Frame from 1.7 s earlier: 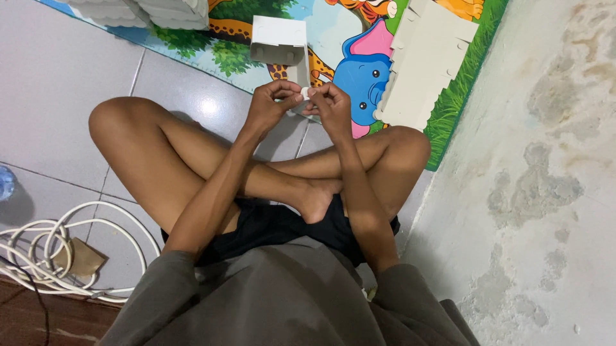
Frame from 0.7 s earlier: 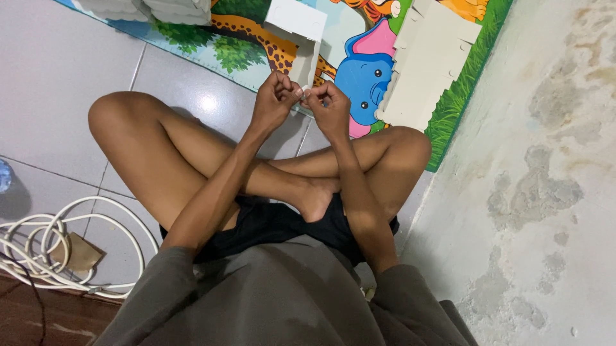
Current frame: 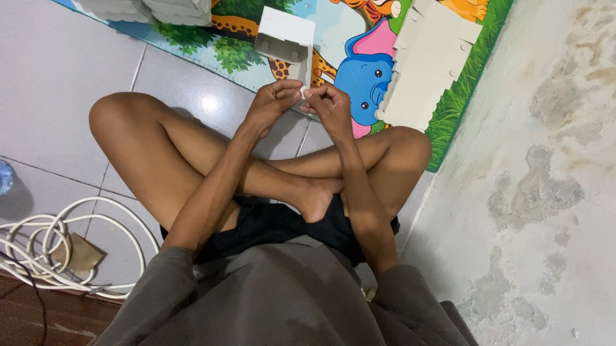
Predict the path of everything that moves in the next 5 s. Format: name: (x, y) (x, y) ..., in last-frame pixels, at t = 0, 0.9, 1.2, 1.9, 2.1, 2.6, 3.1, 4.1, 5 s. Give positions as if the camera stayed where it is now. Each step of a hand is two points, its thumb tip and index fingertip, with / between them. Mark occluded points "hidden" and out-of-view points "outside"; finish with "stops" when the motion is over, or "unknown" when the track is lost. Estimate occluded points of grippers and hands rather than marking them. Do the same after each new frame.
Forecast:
white cardboard box: (291, 52) (291, 53) (269, 80) (268, 79) (264, 81) (278, 101) (292, 86) (296, 73) (303, 80)
left hand: (302, 93)/(301, 85) (302, 95)/(307, 88) (309, 105)/(305, 95) (309, 102)/(298, 90) (301, 92)/(305, 84) (252, 70)/(255, 59) (257, 69)/(268, 64) (272, 74)/(275, 82) (281, 91)/(282, 96)
right hand: (306, 91)/(306, 93) (304, 93)/(307, 95) (310, 97)/(316, 105) (309, 96)/(314, 94) (317, 92)/(305, 85) (324, 87)/(295, 114) (322, 88)/(315, 74) (318, 90)/(321, 68) (326, 92)/(331, 88)

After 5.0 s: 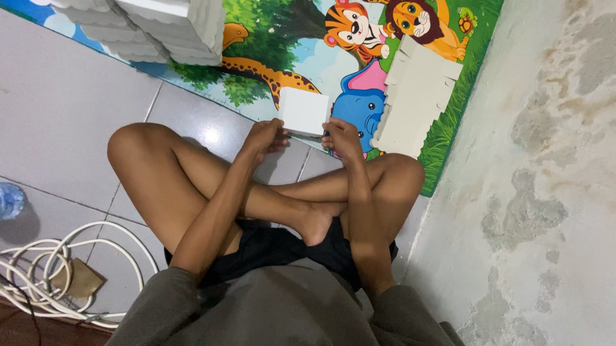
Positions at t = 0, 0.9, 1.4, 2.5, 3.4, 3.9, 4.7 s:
white cardboard box: (303, 113) (302, 114) (289, 111) (245, 53) stops
white cardboard box blank: (415, 98) (415, 98) (415, 98) (415, 98) (420, 107) (367, 83) (329, 64)
left hand: (283, 123)/(284, 127) (280, 125)/(273, 116) (278, 114)/(273, 107) (270, 113)/(262, 109) (271, 121)/(266, 113) (256, 106)/(270, 109) (276, 112)/(277, 111)
right hand: (323, 124)/(329, 120) (317, 122)/(326, 114) (301, 117)/(311, 108) (379, 92)/(409, 82) (453, 120)/(451, 124) (349, 121)/(372, 105) (304, 117)/(313, 87)

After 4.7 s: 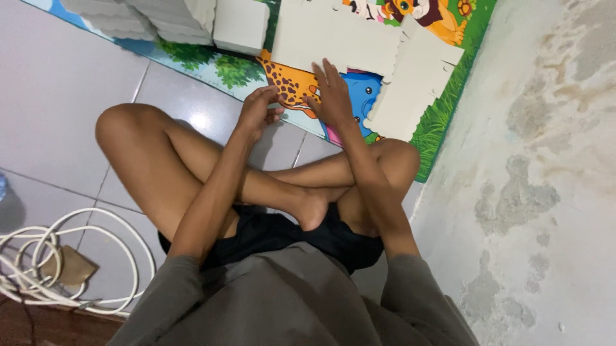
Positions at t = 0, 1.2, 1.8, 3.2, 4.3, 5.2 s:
white cardboard box blank: (332, 38) (312, 80) (316, 78) (309, 65) (300, 57) (302, 49)
left hand: (275, 89)/(276, 88) (272, 113)/(266, 84) (281, 99)/(281, 99) (277, 82)/(279, 78) (273, 83)/(273, 82) (277, 78)/(267, 62)
right hand: (305, 96)/(314, 63) (328, 101)/(332, 87) (331, 97)/(337, 91) (333, 109)/(336, 119) (307, 125)/(311, 95) (321, 94)/(348, 74)

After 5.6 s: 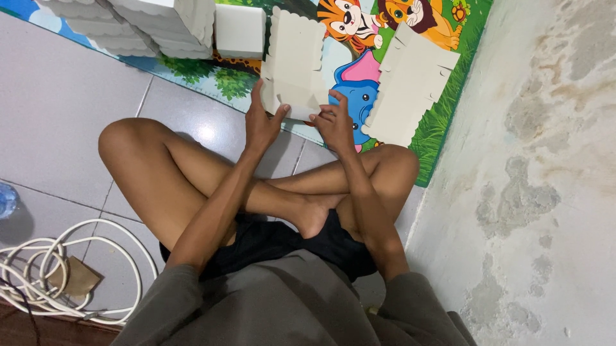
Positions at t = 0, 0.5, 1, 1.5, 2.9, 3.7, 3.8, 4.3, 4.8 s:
left hand: (287, 102)/(260, 77) (283, 107)/(270, 90) (276, 114)/(270, 106) (283, 123)/(277, 92) (300, 118)/(295, 121) (298, 115)/(297, 112) (299, 117)/(298, 113) (300, 116)/(296, 112) (303, 120)/(299, 118)
right hand: (310, 117)/(332, 91) (314, 111)/(338, 99) (317, 108)/(323, 107) (306, 119)/(314, 119) (304, 117)/(303, 120) stops

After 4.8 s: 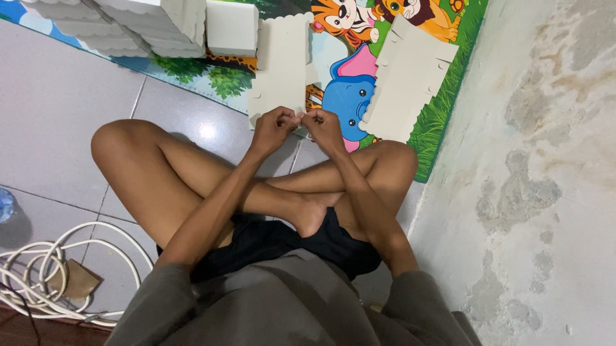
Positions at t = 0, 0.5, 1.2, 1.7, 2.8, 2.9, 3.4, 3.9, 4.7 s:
white cardboard box blank: (282, 70) (280, 68) (280, 69) (277, 67) (277, 67) (277, 67) (277, 69) (283, 78) (284, 120)
left hand: (300, 118)/(296, 117) (296, 114)/(294, 112) (296, 114)/(297, 113) (295, 116)/(294, 111) (294, 118)/(296, 110) (296, 119)/(295, 112) (295, 122)/(294, 115) (304, 127)/(306, 116) (324, 166)/(327, 156)
right hand: (301, 114)/(302, 120) (298, 114)/(300, 119) (298, 114)/(299, 119) (298, 115)/(298, 119) (296, 114)/(297, 117) (296, 116)/(298, 119) (305, 120)/(304, 121) (303, 123)/(304, 122) (346, 100)/(338, 94)

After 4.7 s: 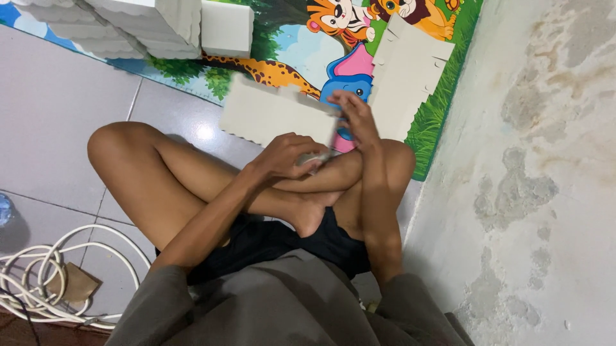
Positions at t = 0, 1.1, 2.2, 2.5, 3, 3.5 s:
white cardboard box blank: (281, 117) (249, 107) (262, 113) (261, 111) (267, 119) (269, 119)
left hand: (321, 163)/(325, 153) (275, 94)/(274, 90) (297, 111)/(297, 105) (290, 108)/(294, 98) (306, 129)/(306, 101) (305, 129)/(313, 125)
right hand: (342, 97)/(334, 92) (304, 106)/(304, 104) (303, 106)/(303, 108) (296, 108)/(303, 103) (301, 108)/(314, 108) (352, 99)/(327, 98)

